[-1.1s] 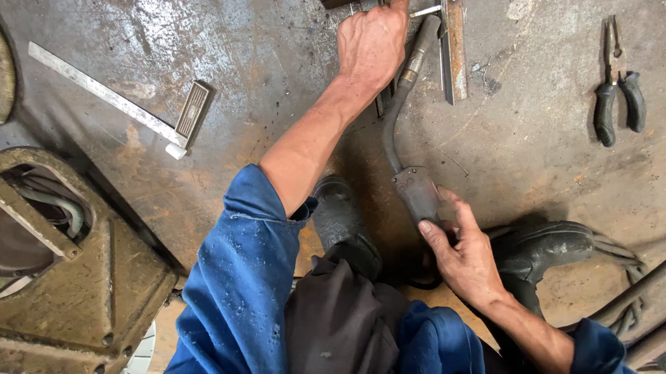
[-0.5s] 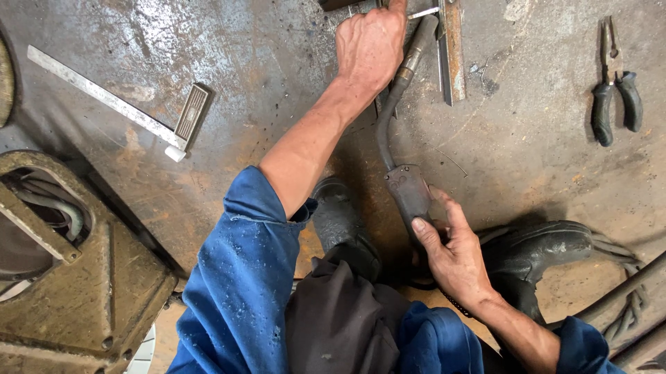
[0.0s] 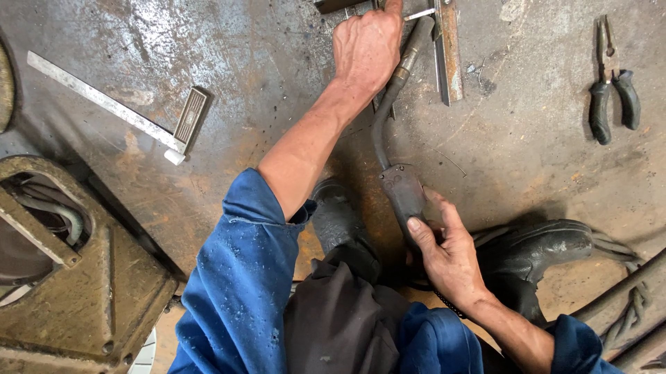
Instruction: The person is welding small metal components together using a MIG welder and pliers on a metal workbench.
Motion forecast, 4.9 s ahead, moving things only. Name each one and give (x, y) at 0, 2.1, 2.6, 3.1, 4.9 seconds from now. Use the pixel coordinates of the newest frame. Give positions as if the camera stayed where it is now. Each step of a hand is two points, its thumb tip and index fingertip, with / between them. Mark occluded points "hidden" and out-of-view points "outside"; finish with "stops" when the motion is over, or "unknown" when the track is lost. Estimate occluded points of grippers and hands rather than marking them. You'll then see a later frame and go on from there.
MIG welding torch: (399, 181) (456, 184) (482, 168) (486, 160) (474, 151)
right hand: (409, 225)/(421, 191) (462, 213)/(478, 172) (470, 187)/(455, 186) (480, 167)/(469, 180) (476, 156)/(455, 171)

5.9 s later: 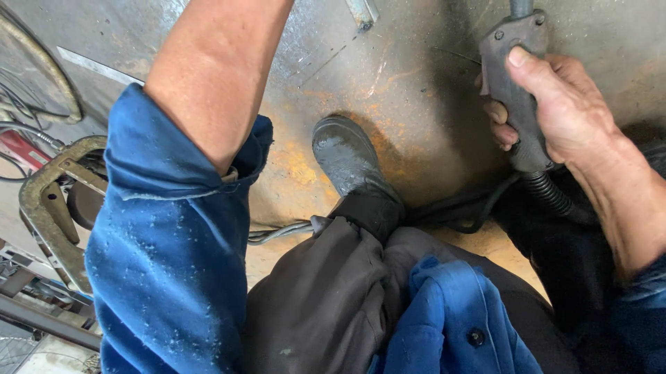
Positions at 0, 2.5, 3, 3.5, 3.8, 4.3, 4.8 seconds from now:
MIG welding torch: (515, 42) (569, 62) (550, 47) (478, 52) stops
right hand: (512, 52)/(488, 90) (551, 88)/(532, 93) (528, 102)/(587, 33) outside outside outside outside

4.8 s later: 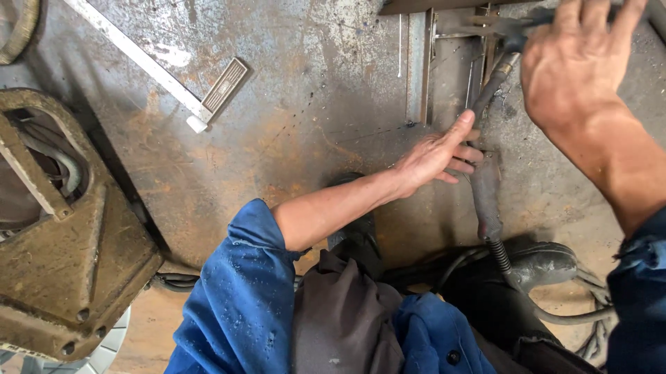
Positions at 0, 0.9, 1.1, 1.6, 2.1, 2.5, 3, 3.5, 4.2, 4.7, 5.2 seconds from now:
black-handled long-nose pliers: (510, 28) (481, 44) (501, 54) (386, 111) (372, 104) (371, 109) (390, 102) (371, 107) (387, 85) (382, 83) (359, 56)
small H-shaped metal workpiece: (459, 34) (451, 57) (458, 57) (362, 79) (358, 55) (358, 36) (358, 36) (358, 36) (361, 39) (367, 37) (363, 18)
left hand: (465, 117)/(474, 133) (452, 153)/(458, 179) (463, 173)/(458, 198) (368, 126)/(391, 148) (354, 124)/(375, 129) (349, 125)/(367, 133) (368, 131)/(383, 148) (369, 148)/(360, 133) (354, 139)/(344, 152) (335, 121)/(335, 149) (301, 89)/(309, 116)
right hand: (545, 58)/(561, 46) (526, 57)/(525, 58) (508, 91)/(521, 82) (387, 141)/(392, 148) (361, 135)/(362, 146) (372, 148)/(378, 146) (392, 139)/(392, 136) (370, 131)/(364, 140) (398, 108)/(379, 112) (391, 117)/(371, 115) (368, 80)/(349, 80)

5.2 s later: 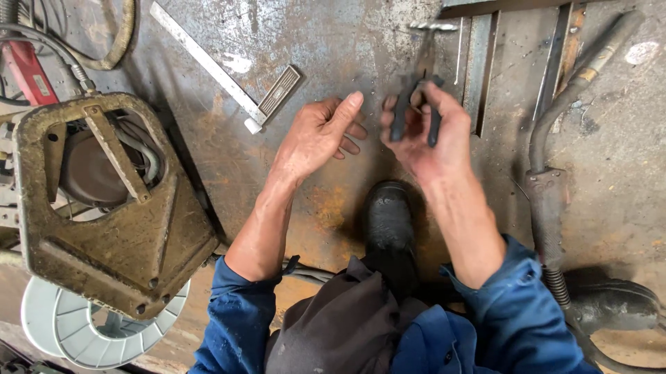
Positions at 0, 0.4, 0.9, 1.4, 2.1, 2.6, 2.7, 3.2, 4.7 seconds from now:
MIG welding torch: (545, 187) (545, 187) (545, 187) (545, 187) (545, 187) (545, 187) (545, 187) (545, 187) (532, 190)
black-handled long-nose pliers: (424, 71) (408, 128) (414, 147) (408, 154) (406, 104) (420, 86) (418, 89) (411, 90) (397, 85)
small H-shaped metal workpiece: (432, 27) (414, 71) (414, 71) (414, 71) (414, 71) (463, 11) (456, 16) (449, 14) (429, 31)
left hand: (356, 94)/(359, 120) (343, 97)/(343, 132) (398, 166)/(376, 197) (407, 175)/(382, 205) (389, 117)/(394, 141) (424, 110)/(403, 117) (427, 121)/(402, 122) (434, 122)/(401, 112) (400, 114)/(380, 110)
right hand: (426, 90)/(406, 88) (419, 166)/(384, 161) (421, 196)/(407, 184) (414, 202)/(385, 186) (412, 142)/(388, 141) (404, 121)/(396, 118) (402, 127)/(395, 123) (396, 130)/(386, 123) (500, 220)/(568, 184)

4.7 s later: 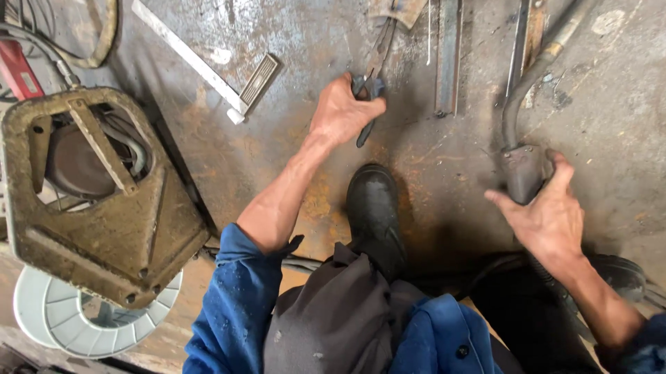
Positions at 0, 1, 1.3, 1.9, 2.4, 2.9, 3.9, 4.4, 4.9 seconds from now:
MIG welding torch: (521, 166) (519, 140) (521, 140) (515, 139) (512, 139) (518, 148) (528, 144) stops
black-handled long-nose pliers: (374, 71) (369, 82) (370, 83) (366, 86) (370, 79) (367, 82) (333, 75) (342, 75) (352, 74)
small H-shaped metal workpiece: (395, 9) hidden hidden hidden hidden (399, 51) (394, 45) (391, 42) (395, 35)
left hand: (379, 100)/(360, 98) (374, 108)/(357, 104) (373, 110)/(357, 106) (373, 111)/(356, 105) (374, 112)/(359, 101) (371, 108)/(359, 104) (343, 102)/(335, 98) (326, 98)/(317, 83) (347, 100)/(336, 93)
right hand: (492, 199)/(557, 157) (495, 156)/(499, 167) (495, 154)/(497, 165) (489, 154)/(495, 160) (481, 155)/(492, 166) (490, 162)/(500, 171) (501, 158)/(505, 159) stops

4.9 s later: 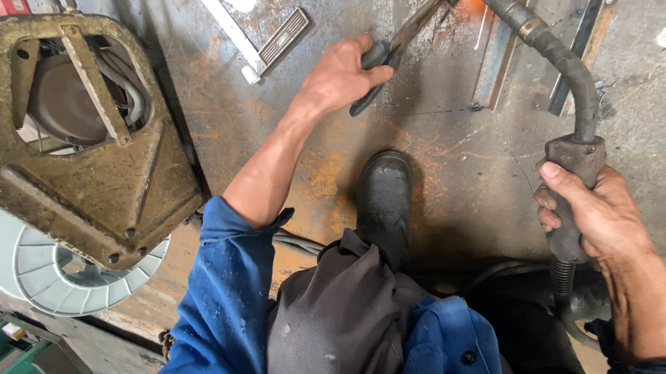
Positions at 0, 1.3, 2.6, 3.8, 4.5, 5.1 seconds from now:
MIG welding torch: (575, 157) (565, 172) (448, 166) (460, 169) (417, 167) (417, 164)
black-handled long-nose pliers: (398, 45) (389, 25) (372, 57) (371, 59) stops
small H-shaped metal workpiece: (465, 5) (465, 5) outside hidden outside outside
left hand: (387, 76)/(374, 64) (375, 32)/(387, 57) (375, 75)/(360, 78) (374, 78)/(360, 77) (374, 79)/(358, 76) (373, 83)/(358, 82)
right hand: (544, 168)/(545, 173) (537, 181)/(539, 183) (451, 202)/(478, 153) (448, 200)/(483, 160) (417, 197)/(449, 164) (418, 196)/(448, 159)

